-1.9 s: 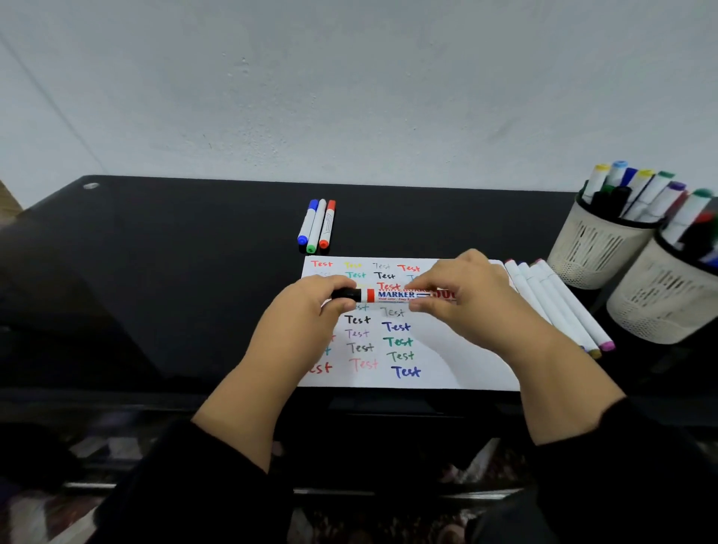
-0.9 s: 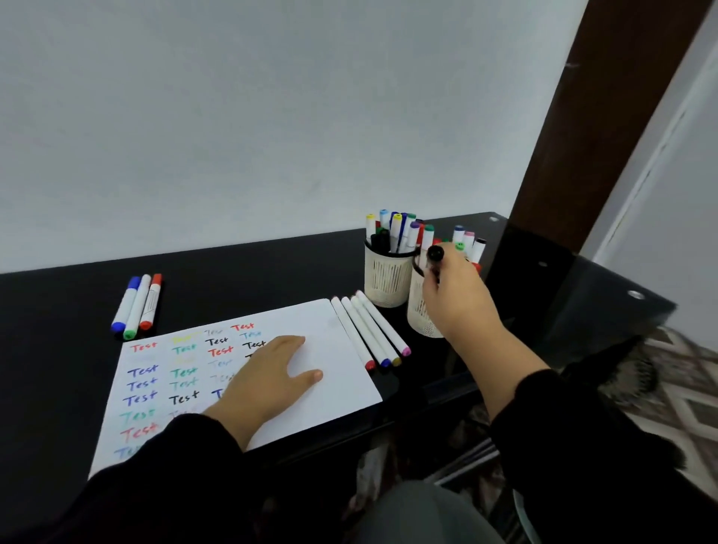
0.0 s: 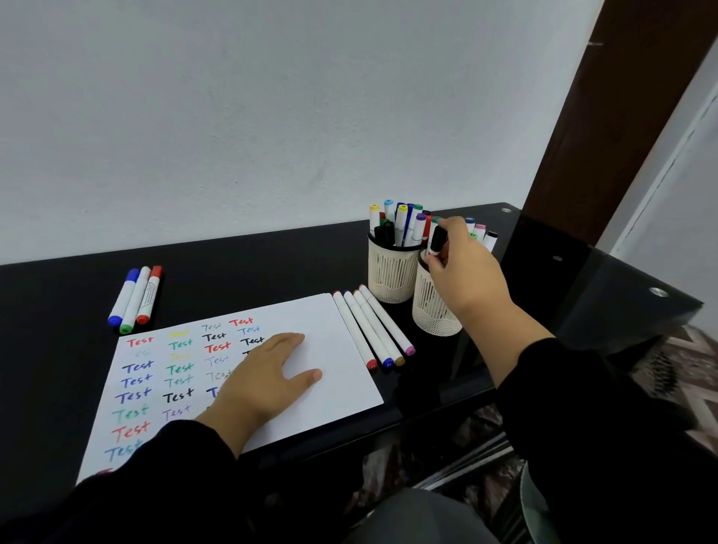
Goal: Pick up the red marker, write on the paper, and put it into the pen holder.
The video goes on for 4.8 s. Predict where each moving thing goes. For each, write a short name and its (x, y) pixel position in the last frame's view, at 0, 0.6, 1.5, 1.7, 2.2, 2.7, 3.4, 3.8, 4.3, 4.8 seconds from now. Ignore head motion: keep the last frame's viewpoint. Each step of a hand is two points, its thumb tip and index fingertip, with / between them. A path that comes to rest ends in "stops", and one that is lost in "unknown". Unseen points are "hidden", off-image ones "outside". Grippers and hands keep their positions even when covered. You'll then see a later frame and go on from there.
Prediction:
white marker with red cap: (149, 295) (149, 295) (149, 295) (149, 295) (166, 297) (199, 311) (236, 337) (285, 309) (304, 319) (291, 332)
left hand: (317, 362)/(301, 324) (318, 362)/(297, 328) (150, 376)/(120, 341) (150, 376)/(126, 341) (148, 379)/(127, 345) (150, 366)/(121, 330) (180, 368)/(194, 376) (142, 375)/(154, 392) (193, 366)/(204, 357) (201, 364)/(210, 355)
right hand: (429, 247)/(438, 220) (431, 251)/(434, 232) (174, 305)/(165, 293) (169, 300)/(133, 283) (177, 308)/(146, 305) (204, 299)/(203, 294) (213, 323)/(217, 347) (267, 299)/(268, 316) (267, 313)/(279, 335) (256, 329)/(275, 343)

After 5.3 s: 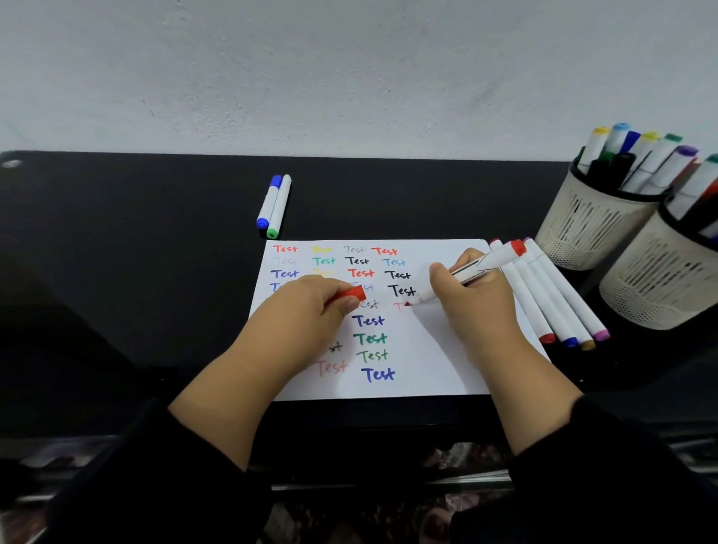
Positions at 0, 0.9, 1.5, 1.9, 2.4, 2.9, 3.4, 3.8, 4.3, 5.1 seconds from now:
white marker with red cap: (467, 274) (473, 275) (487, 270) (472, 261) (430, 264) (415, 262) (364, 274) (371, 285) (632, 202) outside
left hand: (353, 289)/(356, 279) (353, 286)/(357, 276) (357, 288)/(361, 277) (373, 292)/(385, 301) (370, 287)/(384, 296) (351, 275)/(360, 288) (317, 282)/(324, 273) (335, 285)/(342, 263) (461, 306)/(444, 263) (482, 314)/(458, 268)
right hand: (435, 265)/(460, 284) (446, 270)/(467, 285) (458, 268)/(474, 283) (436, 246)/(455, 269) (392, 250)/(421, 272) (378, 254)/(392, 275) (398, 250)/(406, 255) (389, 293)/(383, 271) (603, 210)/(596, 203) outside

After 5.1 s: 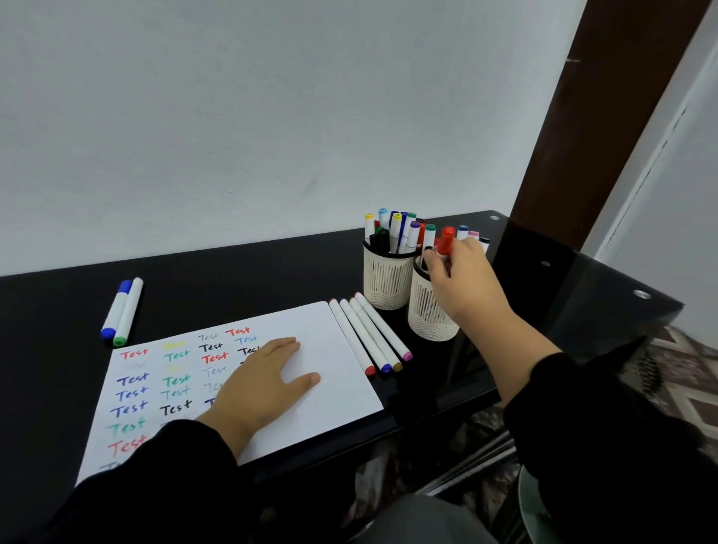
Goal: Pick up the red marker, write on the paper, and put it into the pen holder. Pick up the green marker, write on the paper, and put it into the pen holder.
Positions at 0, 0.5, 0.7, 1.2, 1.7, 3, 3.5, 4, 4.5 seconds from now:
white marker with red cap: (444, 246) (439, 254) (437, 257) (437, 260) stops
white marker with green ends: (129, 312) (129, 312) (129, 312) (129, 312) (129, 312) (160, 302) (225, 325) (237, 348) (234, 341)
left hand: (317, 366)/(298, 332) (316, 366)/(298, 333) (317, 366)/(298, 333) (318, 362)/(299, 332) (198, 400)/(179, 363) (151, 406)/(134, 363) (153, 369)/(138, 338) (182, 384)/(186, 406) (171, 377)/(184, 396)
right hand: (427, 247)/(434, 262) (425, 256)/(438, 241) (424, 257)/(435, 253) (408, 262)/(413, 258) (241, 319)/(249, 316) (161, 303)/(146, 296) (238, 306)/(239, 302) (203, 347)/(202, 365) (207, 335)/(205, 353)

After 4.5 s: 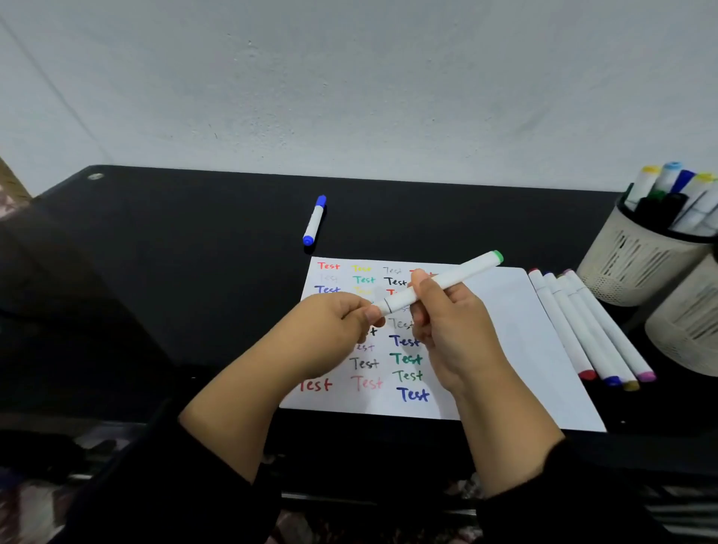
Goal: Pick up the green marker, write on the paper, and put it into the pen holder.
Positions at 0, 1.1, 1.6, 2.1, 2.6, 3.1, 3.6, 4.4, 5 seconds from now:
white marker with green ends: (435, 285) (518, 313) (517, 314) (524, 315) (529, 315) (542, 313) (547, 305) (466, 299) (444, 298)
left hand: (376, 302)/(385, 326) (394, 315)/(393, 320) (388, 314)/(386, 320) (390, 313)/(390, 307) (390, 315)/(392, 318) (394, 319)/(395, 318) (414, 327)/(420, 329) (396, 311)/(409, 326) (384, 302)/(400, 309)
right hand: (415, 270)/(412, 290) (473, 300)/(485, 323) (470, 300)/(484, 324) (479, 303)/(496, 328) (486, 305)/(505, 329) (499, 303)/(517, 325) (498, 290)/(525, 311) (420, 283)/(440, 307) (482, 265)/(490, 280)

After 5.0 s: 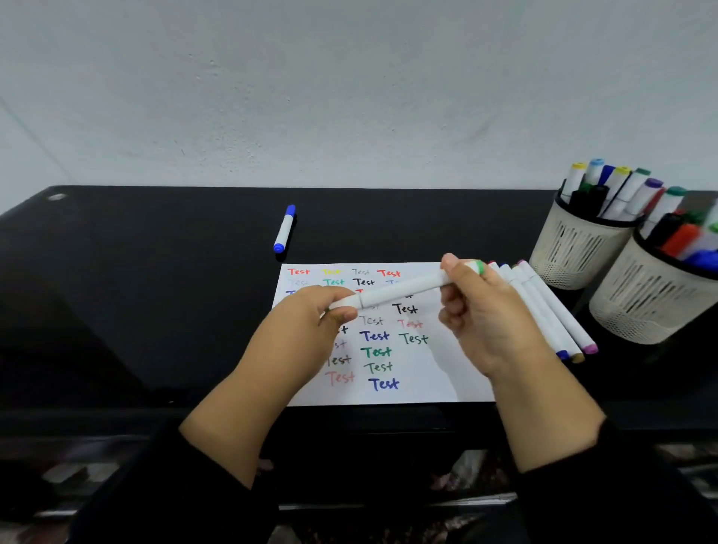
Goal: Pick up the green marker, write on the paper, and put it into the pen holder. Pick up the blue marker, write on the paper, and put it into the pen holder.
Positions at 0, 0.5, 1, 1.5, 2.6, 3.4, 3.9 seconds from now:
white marker with green ends: (404, 288) (421, 303) (669, 217) (717, 212) (693, 235) stops
left hand: (351, 298)/(366, 302) (379, 300)/(385, 289) (489, 314)/(465, 277) (492, 329)/(463, 281) (493, 332)/(463, 283) (406, 320)/(384, 275) (315, 317)/(302, 271)
right hand: (438, 257)/(445, 270) (443, 303)/(433, 288) (653, 231)/(656, 232) (701, 226)/(697, 229) (689, 227)/(706, 220) (476, 238)/(481, 235) (311, 233)/(296, 214)

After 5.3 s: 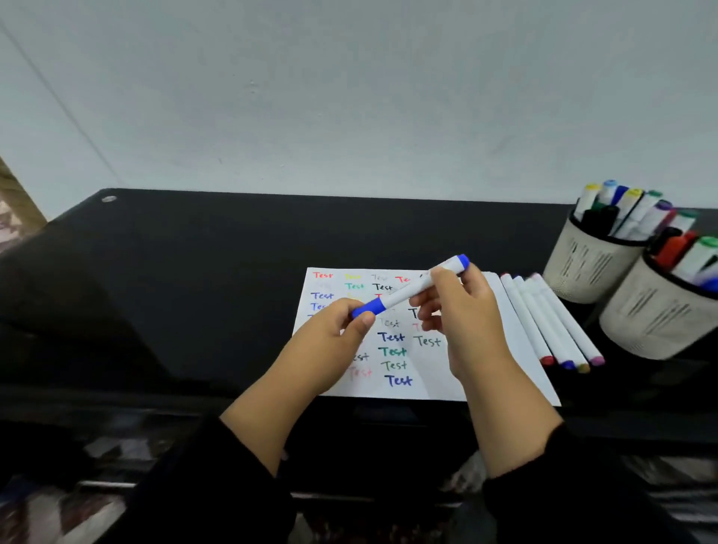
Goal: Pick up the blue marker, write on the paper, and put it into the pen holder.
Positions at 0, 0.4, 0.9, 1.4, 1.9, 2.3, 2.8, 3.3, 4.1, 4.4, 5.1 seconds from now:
white marker with blue cap: (409, 288) (435, 309) (437, 299) (432, 298) (459, 283) (489, 285) (471, 323) (469, 325) (478, 322) (485, 319) (479, 307)
left hand: (372, 308)/(374, 315) (400, 331)/(395, 345) (401, 320)/(396, 351) (395, 317)/(395, 353) (372, 321)/(372, 342) (382, 314)/(381, 324) (392, 319)/(389, 318) (392, 318)/(390, 324) (392, 319)/(391, 326) (393, 319)/(392, 323) (416, 328)/(421, 334)
right hand: (433, 274)/(425, 276) (409, 292)/(412, 313) (410, 286)/(414, 308) (403, 290)/(412, 313) (430, 273)/(436, 292) (456, 272)/(457, 288) (437, 316)/(450, 337) (436, 323)/(458, 342) (449, 320)/(467, 338) (458, 318)/(474, 335) (443, 291)/(458, 316)

